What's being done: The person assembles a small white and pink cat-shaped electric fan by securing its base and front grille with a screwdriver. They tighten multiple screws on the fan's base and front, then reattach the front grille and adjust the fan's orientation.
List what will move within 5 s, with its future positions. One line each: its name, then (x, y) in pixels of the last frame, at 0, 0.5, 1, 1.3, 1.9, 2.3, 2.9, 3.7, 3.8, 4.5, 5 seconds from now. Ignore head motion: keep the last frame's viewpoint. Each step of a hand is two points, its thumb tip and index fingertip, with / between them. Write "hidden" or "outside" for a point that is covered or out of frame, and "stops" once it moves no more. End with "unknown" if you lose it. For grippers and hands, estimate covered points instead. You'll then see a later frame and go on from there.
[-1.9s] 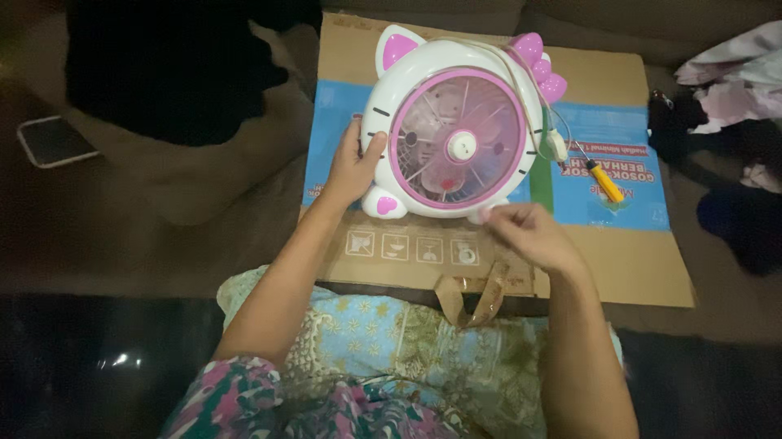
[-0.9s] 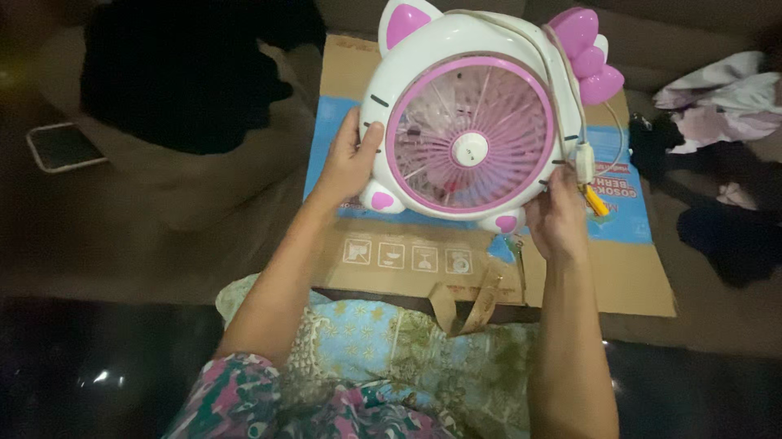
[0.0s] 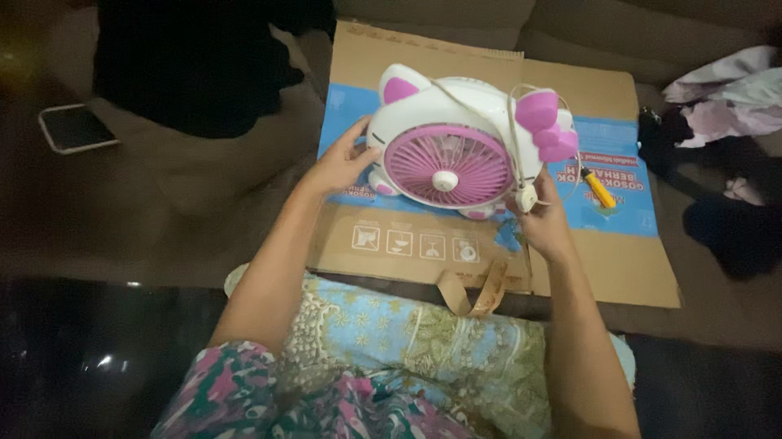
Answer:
white and pink cat-shaped fan: (455, 146) (461, 140) (468, 137) (477, 125) (496, 140) (495, 147) (493, 126) (471, 146) (469, 145) (471, 138) (463, 139)
left hand: (378, 151)/(374, 116) (393, 162)/(385, 124) (438, 211)/(430, 169) (456, 230)/(458, 185) (401, 140)/(408, 147) (409, 141)/(425, 150) (427, 158)/(385, 101) (426, 180)/(417, 105) (420, 177)/(413, 104) (400, 145)/(383, 102) (395, 148)/(372, 114)
right hand: (508, 200)/(525, 163) (521, 119)/(534, 92) (472, 74)/(511, 50) (494, 90)/(507, 46) (534, 115)/(535, 75) (545, 115)/(542, 83) (512, 82)/(522, 52) (480, 73)/(487, 69) (497, 83)/(494, 83) (582, 159)/(540, 134) (582, 146)/(560, 128)

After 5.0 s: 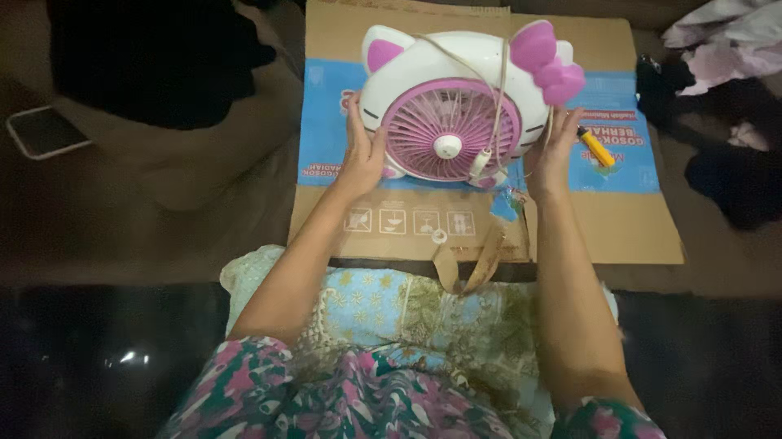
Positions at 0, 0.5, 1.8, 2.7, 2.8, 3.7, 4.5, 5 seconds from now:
right hand: (582, 110)/(558, 92) (441, 151)/(461, 162) (444, 211)/(461, 214) (455, 202)/(464, 201) (474, 183)/(485, 184) (553, 123)/(571, 106) (509, 159)/(524, 165) (510, 164)/(527, 163)

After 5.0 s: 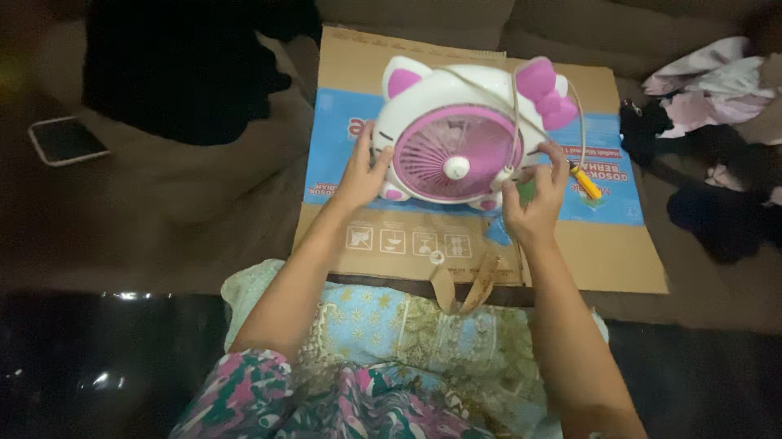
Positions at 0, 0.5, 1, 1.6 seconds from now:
left hand: (391, 149)/(374, 120) (363, 158)/(351, 128) (408, 213)/(378, 157) (420, 236)/(409, 215)
right hand: (507, 182)/(522, 181) (562, 215)/(541, 185) (482, 220)/(513, 174) (561, 207)/(570, 196)

